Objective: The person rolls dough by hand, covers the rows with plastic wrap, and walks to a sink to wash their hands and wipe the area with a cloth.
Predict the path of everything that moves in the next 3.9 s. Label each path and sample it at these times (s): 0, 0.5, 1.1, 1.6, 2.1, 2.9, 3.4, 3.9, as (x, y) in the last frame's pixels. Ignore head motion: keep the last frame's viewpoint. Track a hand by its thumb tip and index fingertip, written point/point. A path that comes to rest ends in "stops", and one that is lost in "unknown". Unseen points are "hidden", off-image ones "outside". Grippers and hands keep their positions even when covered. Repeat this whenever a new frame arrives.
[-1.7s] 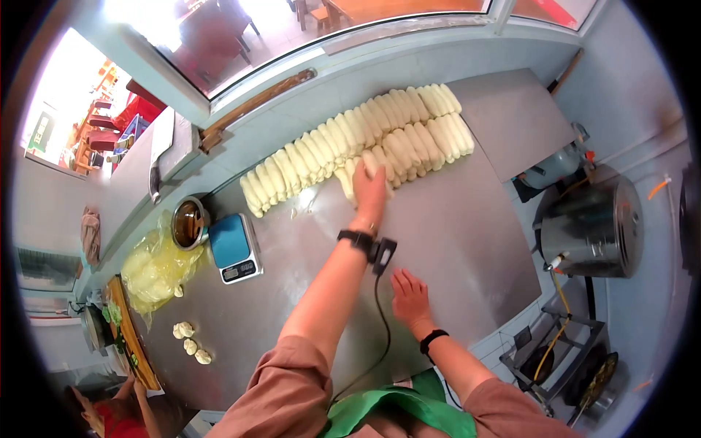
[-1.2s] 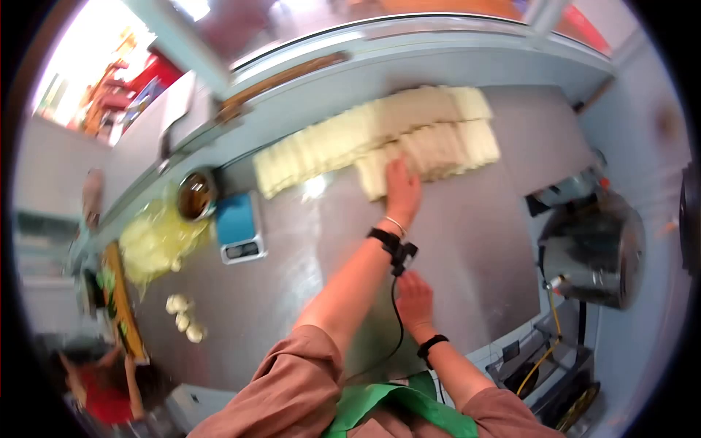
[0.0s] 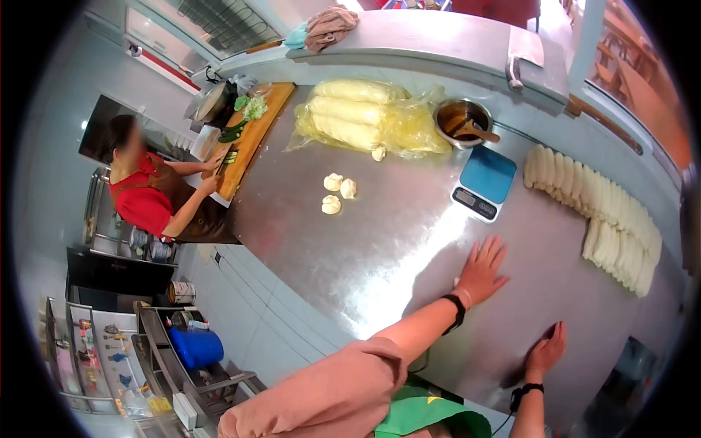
pale dough piece: hidden (480, 291) (483, 290) (551, 287) (617, 240) hidden hidden hidden
pale dough piece: (331, 205) (331, 205) (331, 205) (331, 205) (331, 205) (331, 201) (406, 272) hidden
left hand: (504, 282)/(502, 250) (507, 281)/(512, 252) (497, 286)/(504, 261) (566, 276)/(556, 283) (617, 252)/(618, 239) (343, 196)/(326, 185) (405, 276)/(404, 272) (478, 351)/(475, 345)

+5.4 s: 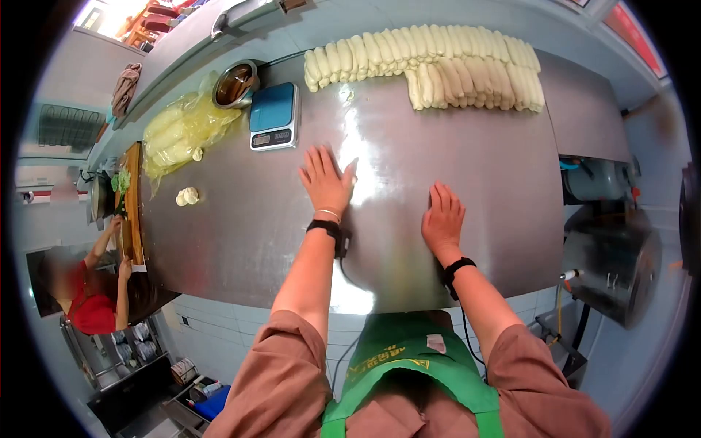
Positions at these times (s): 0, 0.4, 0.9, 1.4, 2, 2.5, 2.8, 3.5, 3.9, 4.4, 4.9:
pale dough piece: (348, 181) (355, 186) (366, 177) (444, 59) hidden hidden hidden hidden hidden hidden hidden
pale dough piece: (192, 195) (192, 195) (192, 195) (192, 195) (190, 193) (266, 196) (337, 201) (349, 231) (383, 168) (422, 76) hidden
left hand: (359, 174)/(333, 154) (367, 190)/(345, 162) (368, 189)/(362, 169) (447, 90)/(441, 68) (195, 191)/(181, 188) (326, 264)/(326, 246) (343, 174)/(322, 151) (371, 225)/(360, 199) (382, 152)/(381, 145) (434, 88)/(412, 67) (187, 198)/(175, 185)

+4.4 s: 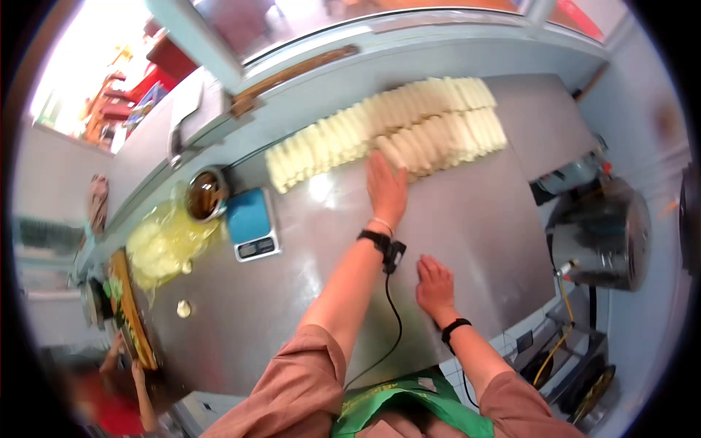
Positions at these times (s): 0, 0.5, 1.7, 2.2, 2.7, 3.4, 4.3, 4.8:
pale dough piece: (184, 309) (182, 308) (355, 366) (355, 344) (349, 333) (336, 301) (351, 237) (378, 158)
left hand: (400, 170)/(374, 153) (189, 311)/(174, 300) (382, 362)/(363, 345) (377, 337)/(349, 323) (375, 322)/(349, 304) (364, 299)/(342, 276) (348, 219)/(345, 216) (391, 157)/(372, 149)

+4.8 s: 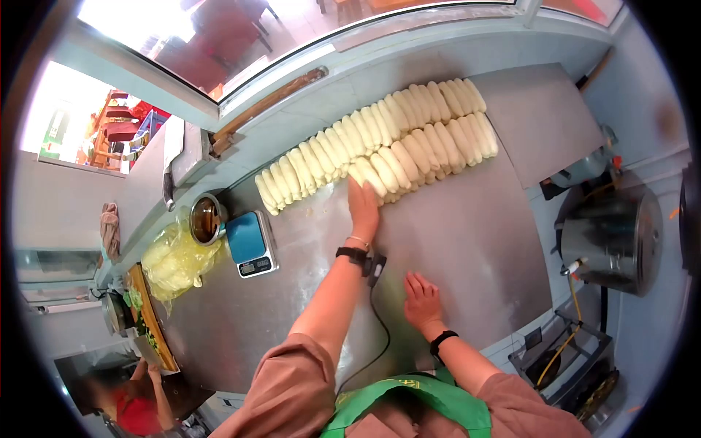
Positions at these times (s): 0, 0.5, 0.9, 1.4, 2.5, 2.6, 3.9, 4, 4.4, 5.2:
large yellow plastic sheet: (193, 252) (193, 252) (193, 252) (193, 252) (230, 345) (231, 363) (254, 364) (270, 338) (352, 301) (267, 355)
small clear plastic sheet: hidden hidden hidden hidden (230, 320) (232, 329) (282, 356) (272, 361) (256, 354) (240, 303)
left hand: (368, 181)/(350, 171) (389, 181)/(366, 162) (361, 268)/(353, 253) (277, 382)/(275, 378) (228, 369)/(218, 362) (223, 362)/(208, 356) (257, 385)/(256, 380) (251, 384)/(252, 380) (230, 390)/(231, 381) (224, 385)/(230, 378)
right hand: (411, 295)/(407, 276) (410, 296)/(408, 277) (410, 294)/(407, 277) (410, 297)/(400, 281) (253, 356)/(252, 354) (261, 365)/(259, 363) (270, 359)/(257, 345) (308, 345)/(291, 329) (387, 324)/(377, 335) (215, 320)/(210, 311)

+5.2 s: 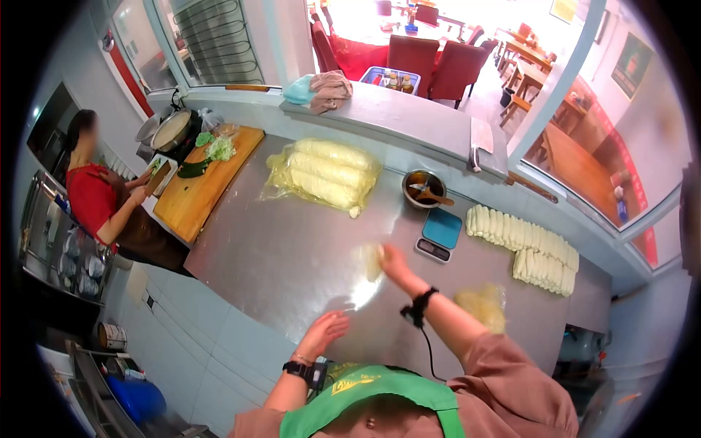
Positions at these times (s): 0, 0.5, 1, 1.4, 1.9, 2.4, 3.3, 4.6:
large yellow plastic sheet: (482, 307) (482, 307) (489, 317) (462, 334) (477, 368) (481, 369) (448, 362) (438, 368)
small clear plastic sheet: (369, 261) (386, 183) stops
left hand: (337, 315)/(345, 313) (321, 308)/(326, 309) (415, 322)/(412, 320) (428, 345)/(423, 340) (390, 349)/(391, 342) (422, 357)/(427, 346) (307, 310)/(311, 304) (228, 301)/(234, 300)
right hand: (376, 255)/(378, 245) (405, 307)/(403, 303) (476, 325)/(480, 318) (455, 357)/(454, 349) (514, 337)/(516, 338) (446, 365)/(446, 356) (570, 311)/(571, 302) (579, 318)/(580, 309)

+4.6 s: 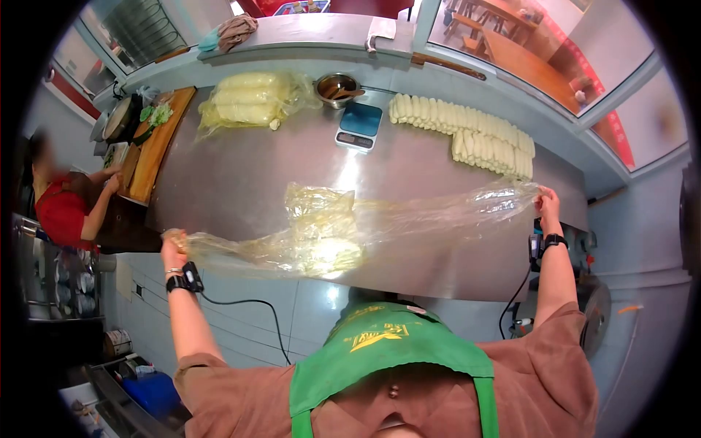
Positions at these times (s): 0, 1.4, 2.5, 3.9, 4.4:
large yellow plastic sheet: (340, 230) (295, 168) (377, 238) (368, 239) (354, 244)
left hand: (171, 228)/(176, 226) (357, 234)/(351, 210) (223, 251)/(230, 231) (250, 267)/(248, 271) (248, 267)/(247, 270)
right hand: (539, 194)/(538, 184) outside (538, 207)/(526, 197) (438, 225)/(442, 217) (430, 184)/(436, 186)

